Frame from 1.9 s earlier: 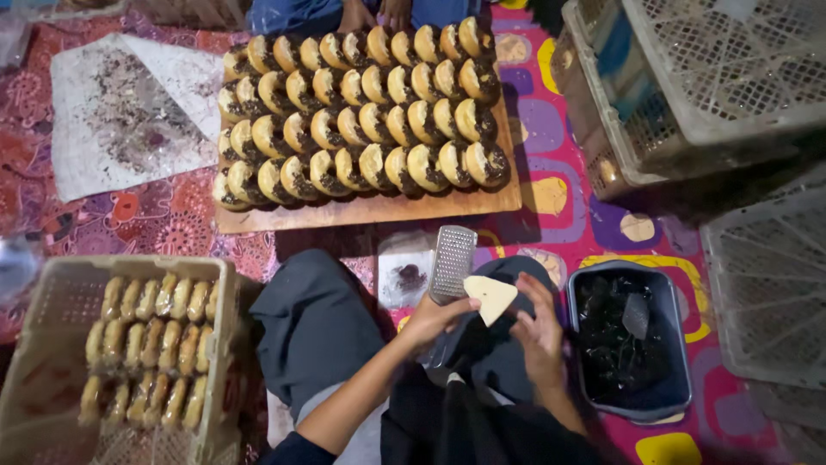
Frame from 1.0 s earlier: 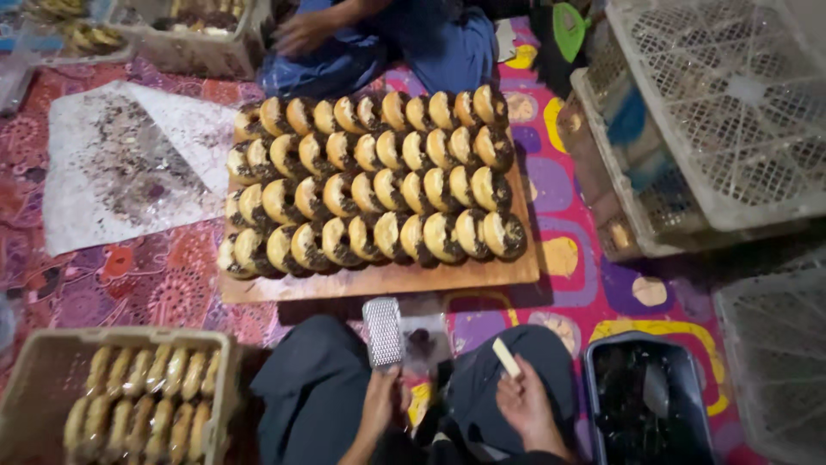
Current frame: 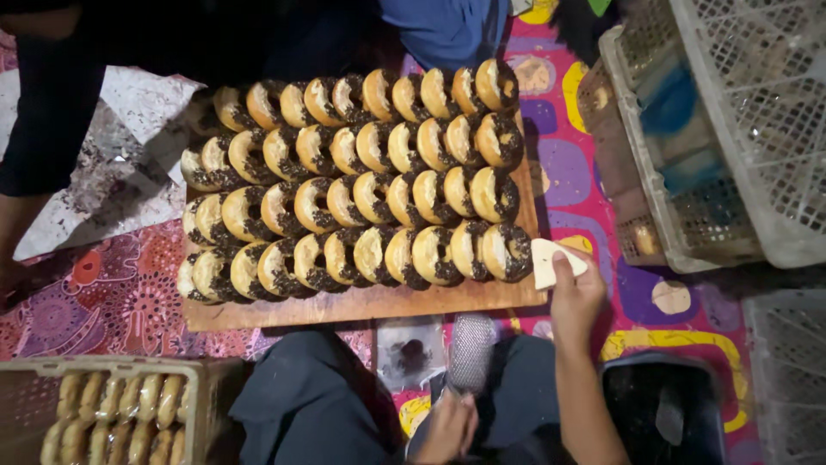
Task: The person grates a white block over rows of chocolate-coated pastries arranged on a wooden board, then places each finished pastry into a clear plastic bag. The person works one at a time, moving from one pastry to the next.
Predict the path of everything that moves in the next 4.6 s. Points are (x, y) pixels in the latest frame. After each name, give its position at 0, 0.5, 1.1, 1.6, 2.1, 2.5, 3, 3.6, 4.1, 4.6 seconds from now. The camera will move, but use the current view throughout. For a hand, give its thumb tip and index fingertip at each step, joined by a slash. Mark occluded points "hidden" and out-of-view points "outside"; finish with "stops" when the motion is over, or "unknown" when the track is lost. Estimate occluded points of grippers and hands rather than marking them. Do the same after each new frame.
metal hand grater: (470, 354) (457, 288) (436, 302) (418, 292) (405, 289) (375, 265) (352, 272) (350, 298) (326, 304) (306, 310)
white cheese block: (552, 262) (468, 262) (441, 254) (422, 251) (409, 248) (380, 245) (356, 241) (336, 227) (314, 235) (284, 233)
left hand: (469, 400)/(474, 399) (466, 326)/(469, 320) (445, 341)/(447, 344) (428, 331)/(431, 325) (415, 326)/(420, 328) (389, 292)/(393, 293) (365, 295)/(368, 302) (361, 335)/(365, 325) (338, 335)/(339, 328) (319, 338)/(322, 335)
right hand: (553, 257)/(553, 248) (470, 253)/(475, 247) (437, 245)/(443, 238) (420, 238)/(426, 232) (407, 235)/(414, 232) (372, 230)/(380, 228) (347, 223)/(358, 222) (324, 226)/(333, 224) (299, 229)/(309, 225) (262, 231)/(272, 228)

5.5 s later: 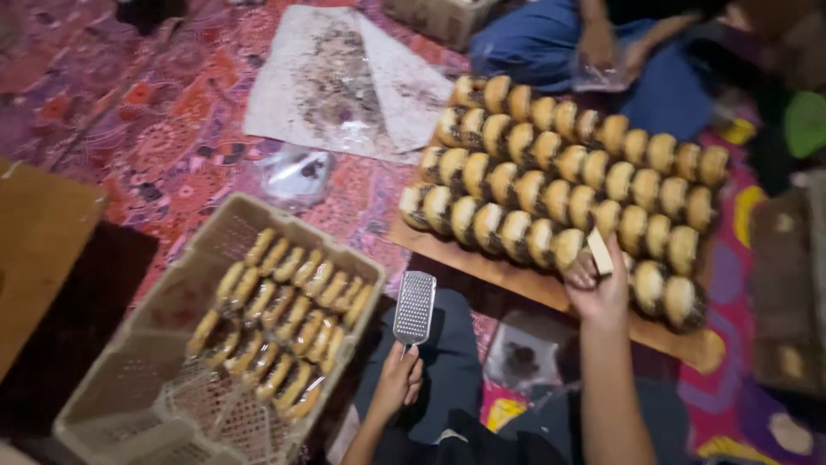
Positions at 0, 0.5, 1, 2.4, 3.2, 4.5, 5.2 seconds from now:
metal hand grater: (414, 310) (579, 313) (652, 287) (623, 300) (591, 229) (551, 246) (512, 200)
white cheese block: (599, 252) (679, 350) (670, 256) (654, 227) (597, 217) (561, 184) (523, 185)
left hand: (415, 350)/(419, 345) (569, 346)/(570, 342) (650, 322)/(652, 318) (616, 328)/(620, 312) (597, 260)/(592, 261) (547, 286)/(549, 278) (517, 242)/(516, 237)
right hand: (616, 237)/(600, 255) (698, 338)/(683, 338) (672, 249)/(679, 248) (650, 216)/(649, 216) (602, 199)/(602, 205) (557, 180)/(559, 182) (525, 172)/(527, 176)

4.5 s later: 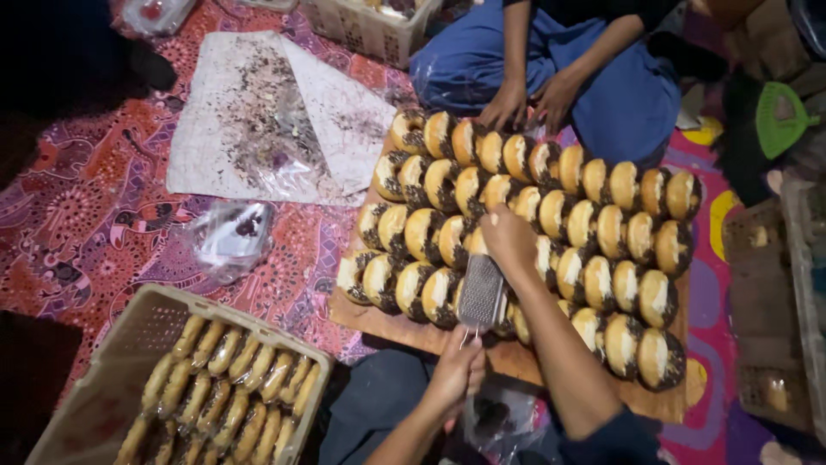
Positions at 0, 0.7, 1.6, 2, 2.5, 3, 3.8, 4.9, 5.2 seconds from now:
metal hand grater: (480, 293) (437, 243) (390, 262) (389, 267) (385, 247) (393, 262) (378, 272) (400, 244) (396, 244)
white cheese block: (492, 220) (451, 223) (416, 205) hidden hidden hidden (420, 186) hidden hidden
left hand: (478, 340)/(480, 330) (445, 290)/(445, 283) (396, 308)/(397, 294) (387, 306)/(391, 294) (386, 285)/(389, 276) (400, 293)/(402, 285) (379, 312)/(383, 304) (402, 282)/(407, 272) (398, 279)/(401, 269)
right hand: (486, 217)/(491, 217) (451, 210)/(456, 212) (407, 202)/(420, 199) (406, 199)/(413, 201) (411, 179)/(420, 184) (396, 208)/(403, 203) (420, 173)/(412, 178) (406, 232)/(403, 219) (401, 239)/(402, 232)

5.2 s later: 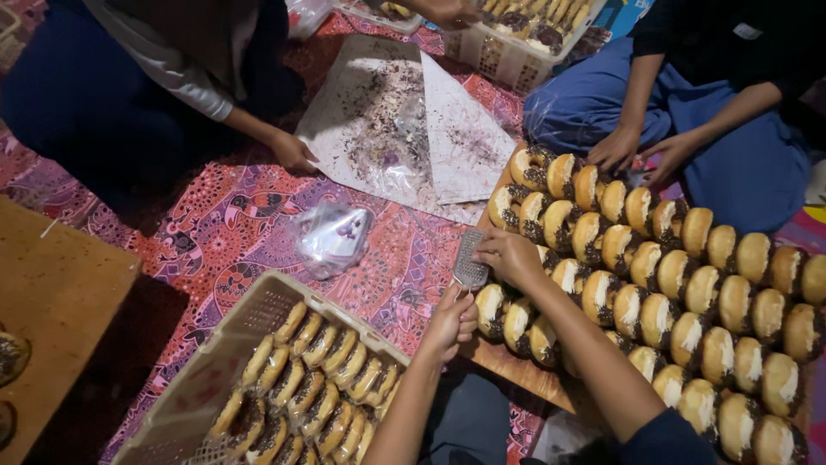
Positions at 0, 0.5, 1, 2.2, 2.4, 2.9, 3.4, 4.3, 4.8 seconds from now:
metal hand grater: (471, 262) (466, 289) (440, 287) (584, 360) (636, 381) (743, 413) (570, 267) (542, 155) (647, 378)
white cheese block: hidden hidden hidden (695, 390) (728, 425) (785, 427) outside outside outside
left hand: (470, 296)/(473, 287) (463, 329)/(466, 313) (440, 327)/(441, 321) (564, 412)/(569, 398) (617, 423)/(616, 416) outside/(722, 450) (544, 295)/(567, 313) (514, 212)/(515, 230) (633, 430)/(633, 436)
right hand: (474, 258)/(476, 251) (471, 250)/(472, 246) (473, 245)/(473, 238) (712, 386)/(694, 398) (745, 422)/(733, 428) (771, 432)/(802, 412) outside outside outside

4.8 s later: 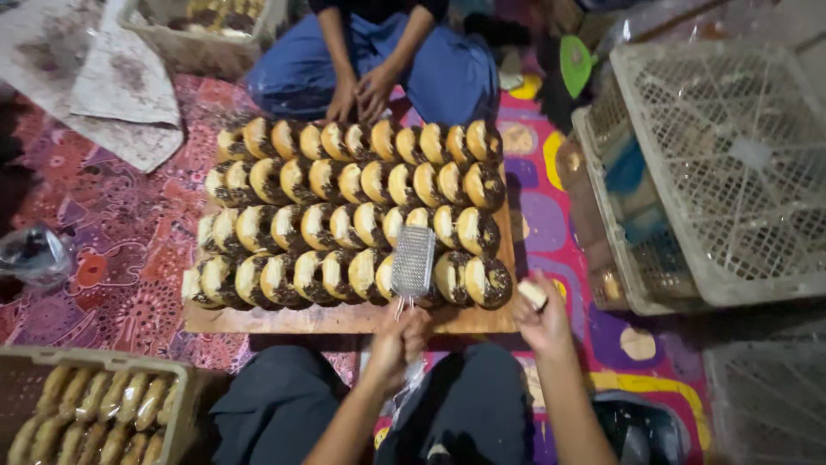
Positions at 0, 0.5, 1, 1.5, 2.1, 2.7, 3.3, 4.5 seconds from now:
metal hand grater: (412, 264) (476, 290) (480, 310) (480, 326) (482, 167) (489, 258) (458, 175) (439, 190)
white cheese block: (532, 293) (498, 292) (492, 319) (485, 323) (489, 170) (522, 172) (463, 163) (443, 176)
left hand: (415, 308)/(421, 313) (469, 344)/(470, 335) (473, 368)/(473, 361) (477, 376)/(478, 365) (494, 197)/(494, 194) (492, 298)/(493, 286) (475, 200)/(475, 196) (452, 218)/(452, 209)
right hand: (541, 281)/(533, 291) (494, 304)/(511, 274) (493, 327)/(497, 308) (477, 313)/(488, 312) (489, 156)/(499, 158) (528, 154)/(529, 168) (464, 153)/(469, 156) (439, 183)/(435, 171)

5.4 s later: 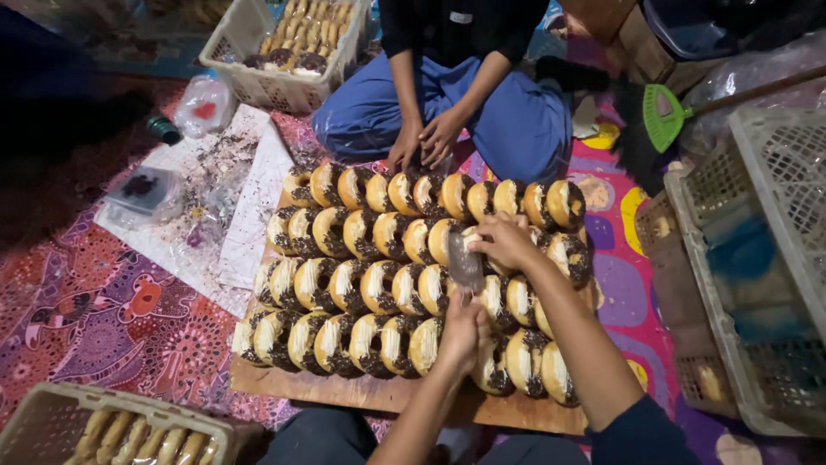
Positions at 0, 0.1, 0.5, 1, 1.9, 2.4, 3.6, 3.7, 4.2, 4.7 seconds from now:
metal hand grater: (465, 261) (467, 280) (452, 244) (430, 276) (373, 282) (415, 259) (413, 271) (409, 292) (386, 249) (384, 246)
white cheese block: (472, 240) (473, 239) (463, 240) (452, 231) (468, 222) (425, 228) (413, 232) (415, 224) (394, 232) (391, 239)
left hand: (480, 306)/(476, 288) (477, 330)/(480, 308) (464, 286)/(461, 270) (441, 324)/(442, 306) (382, 329)/(384, 312) (424, 298)/(426, 285) (417, 316)/(420, 301) (410, 338)/(415, 322) (395, 282)/(398, 274) (392, 283)/(396, 278)
right hand: (470, 248)/(470, 236) (474, 248)/(473, 238) (462, 247)/(464, 235) (446, 243)/(448, 231) (469, 228)/(467, 222) (417, 231)/(417, 228) (412, 235)/(414, 230) (418, 223)/(418, 219) (389, 236)/(391, 233) (386, 240)/(390, 236)

